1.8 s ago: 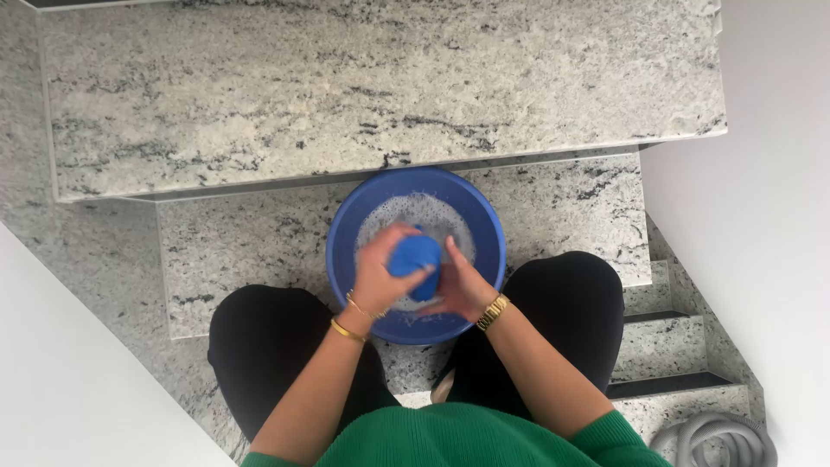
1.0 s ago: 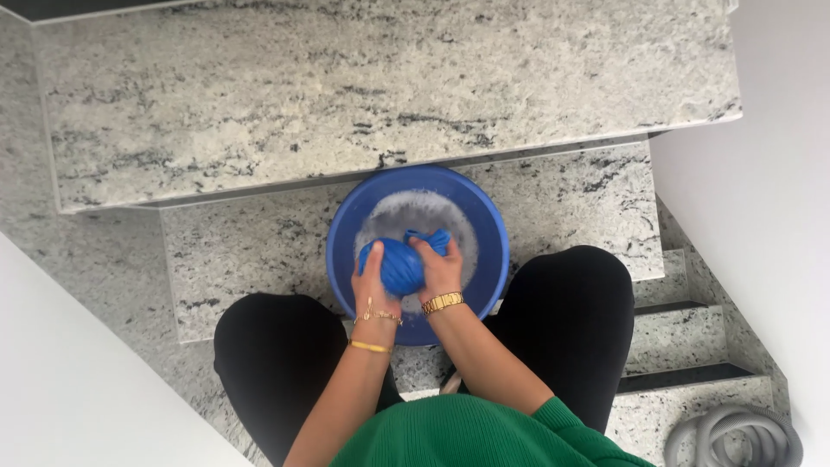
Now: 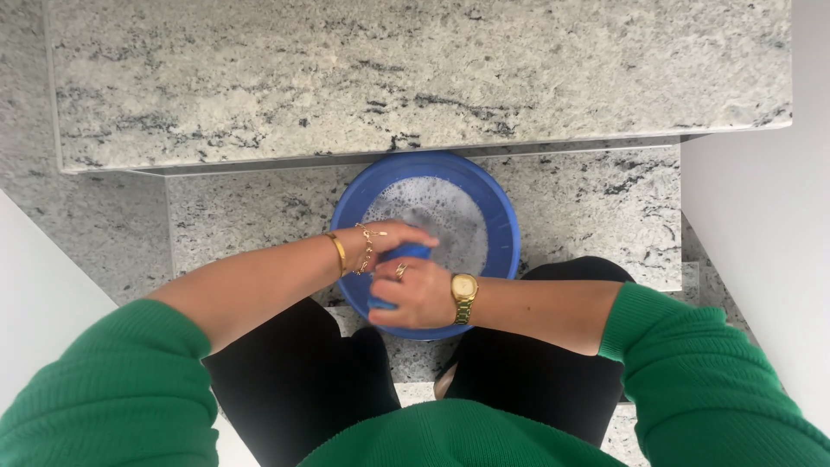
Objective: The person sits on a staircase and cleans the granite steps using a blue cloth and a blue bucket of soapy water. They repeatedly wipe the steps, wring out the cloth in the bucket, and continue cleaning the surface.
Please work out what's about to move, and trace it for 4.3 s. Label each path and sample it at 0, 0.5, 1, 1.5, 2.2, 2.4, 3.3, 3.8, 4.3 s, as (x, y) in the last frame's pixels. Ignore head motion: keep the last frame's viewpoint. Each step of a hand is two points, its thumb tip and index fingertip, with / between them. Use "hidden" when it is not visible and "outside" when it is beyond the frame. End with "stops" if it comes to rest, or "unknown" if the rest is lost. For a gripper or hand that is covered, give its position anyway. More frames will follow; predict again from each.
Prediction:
blue cloth: (402, 263) (422, 256) (431, 237) (436, 224) (469, 190) (563, 164) outside (699, 66) (653, 75)
left hand: (439, 244)/(432, 249) (447, 254)/(446, 239) (463, 229)/(459, 219) (456, 213)/(446, 206) (488, 213)/(462, 152) (587, 239)/(568, 144) outside (633, 128)/(618, 96) (368, 162)/(354, 126)
right hand: (366, 313)/(373, 310) (370, 292)/(370, 285) (379, 281)/(381, 277) (391, 273)/(386, 273) (520, 226)/(532, 190) (570, 210)/(588, 185) unknown

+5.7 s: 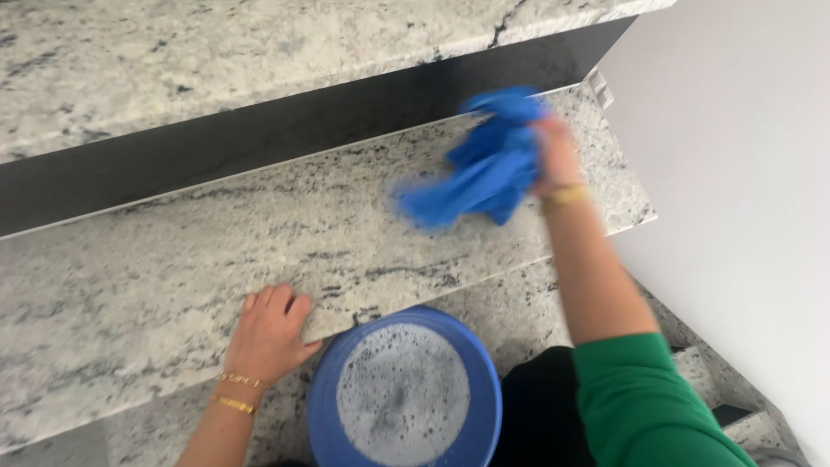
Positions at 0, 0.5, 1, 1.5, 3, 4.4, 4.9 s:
blue cloth: (490, 162) (503, 92) (225, 187) (497, 166) (570, 195) (41, 299) (41, 378)
left hand: (319, 341)/(300, 315) (323, 347)/(311, 313) (321, 342)/(308, 304) (318, 343)/(306, 308) (330, 344)/(289, 328) (98, 414)/(114, 424) (111, 403)/(118, 394)
right hand: (528, 126)/(528, 115) (501, 85)/(548, 62) (231, 179)/(239, 142) (501, 141)/(497, 117) (554, 201)/(581, 171) outside (17, 400)/outside

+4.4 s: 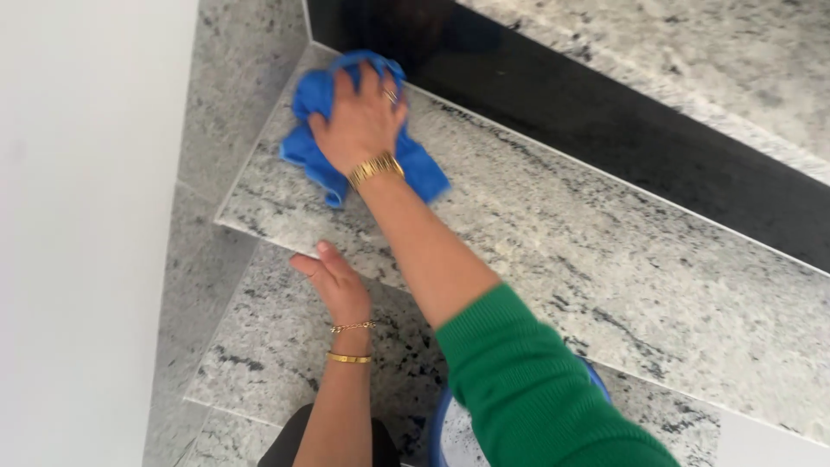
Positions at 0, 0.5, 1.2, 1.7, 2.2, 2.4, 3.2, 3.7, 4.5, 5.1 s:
blue cloth: (357, 127) (319, 190) (725, 285) (587, 133) (366, 84) (492, 145) (787, 348) (787, 344) (749, 339) (715, 293)
left hand: (325, 249)/(304, 261) (328, 245)/(327, 241) (362, 239)/(328, 247) (361, 239)/(360, 274) (367, 231)/(337, 245) (361, 233)/(361, 261) (353, 241)/(312, 255) (349, 235)/(300, 252) (305, 242)/(261, 263) (371, 233)/(347, 252)
right hand: (314, 117)/(340, 75) (294, 193)/(280, 163) (746, 283)/(747, 254) (598, 137)/(673, 133) (342, 101)/(337, 51) (473, 162)/(479, 121) outside outside (799, 282)/(788, 271) (667, 230)/(652, 214)

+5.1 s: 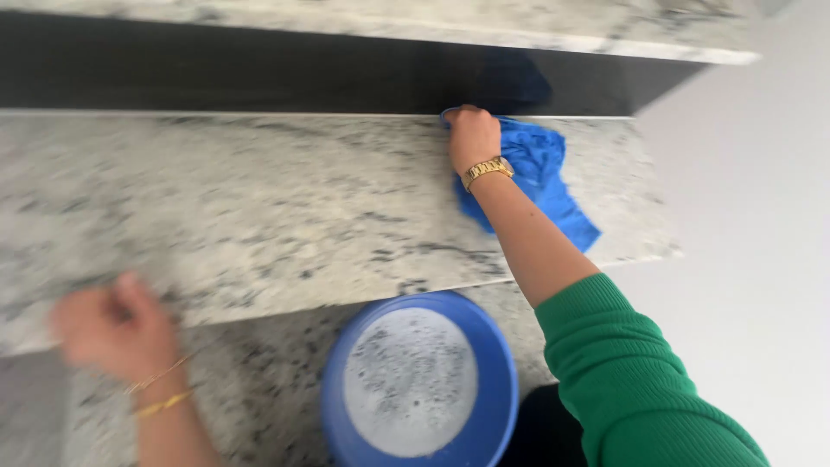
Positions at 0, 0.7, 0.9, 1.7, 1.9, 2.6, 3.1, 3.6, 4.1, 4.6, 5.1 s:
blue cloth: (525, 171) (367, 139) (313, 138) (202, 131) (164, 142) (52, 211) (67, 219) (99, 199) (533, 148) (605, 211) (228, 165)
left hand: (124, 275)/(121, 305) (134, 266)/(144, 299) (103, 271)/(131, 301) (101, 286)/(123, 311) (123, 292)/(125, 306) outside/(22, 386) outside outside/(34, 379) (144, 290)/(179, 311) (118, 298)/(139, 300) (103, 303)/(135, 309)
right hand: (465, 134)/(449, 125) (253, 118)/(238, 118) (196, 130)/(179, 130) (50, 123)/outside (2, 175)/outside outside (66, 161)/(53, 153) (78, 260)/(40, 189) (526, 157)/(543, 123) (572, 222)/(604, 196) (176, 194)/(186, 137)

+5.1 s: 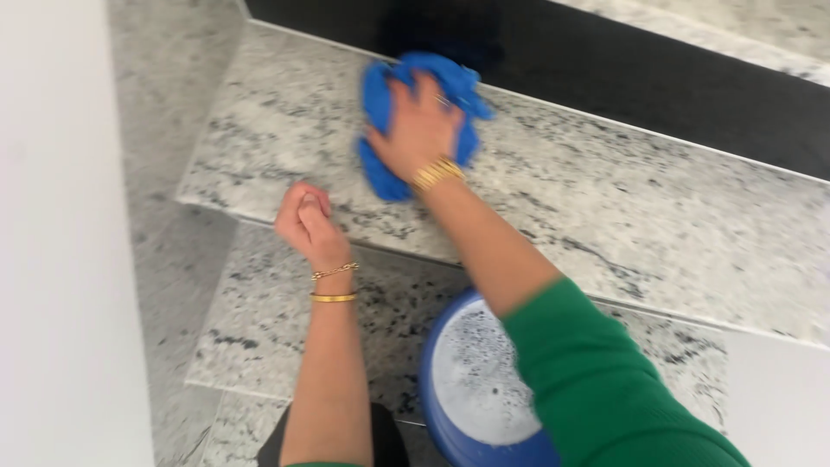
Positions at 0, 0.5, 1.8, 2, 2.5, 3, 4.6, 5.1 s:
blue cloth: (415, 119) (310, 136) (707, 242) (697, 242) (675, 241) (641, 284) (709, 380) (603, 331)
blue bucket: (493, 379) (493, 379) (493, 379) (493, 379) (483, 357) (470, 413) outside outside
left hand: (309, 202)/(327, 216) (303, 191)/(325, 211) (478, 277)/(471, 226) (496, 284)/(482, 242) (443, 414)/(427, 405) outside unknown
right hand: (367, 132)/(392, 85) (298, 209)/(285, 166) (654, 313)/(695, 234) (658, 317)/(688, 234) (643, 305)/(669, 228) (650, 314)/(687, 270) (698, 382)/(737, 374) (588, 337)/(622, 319)

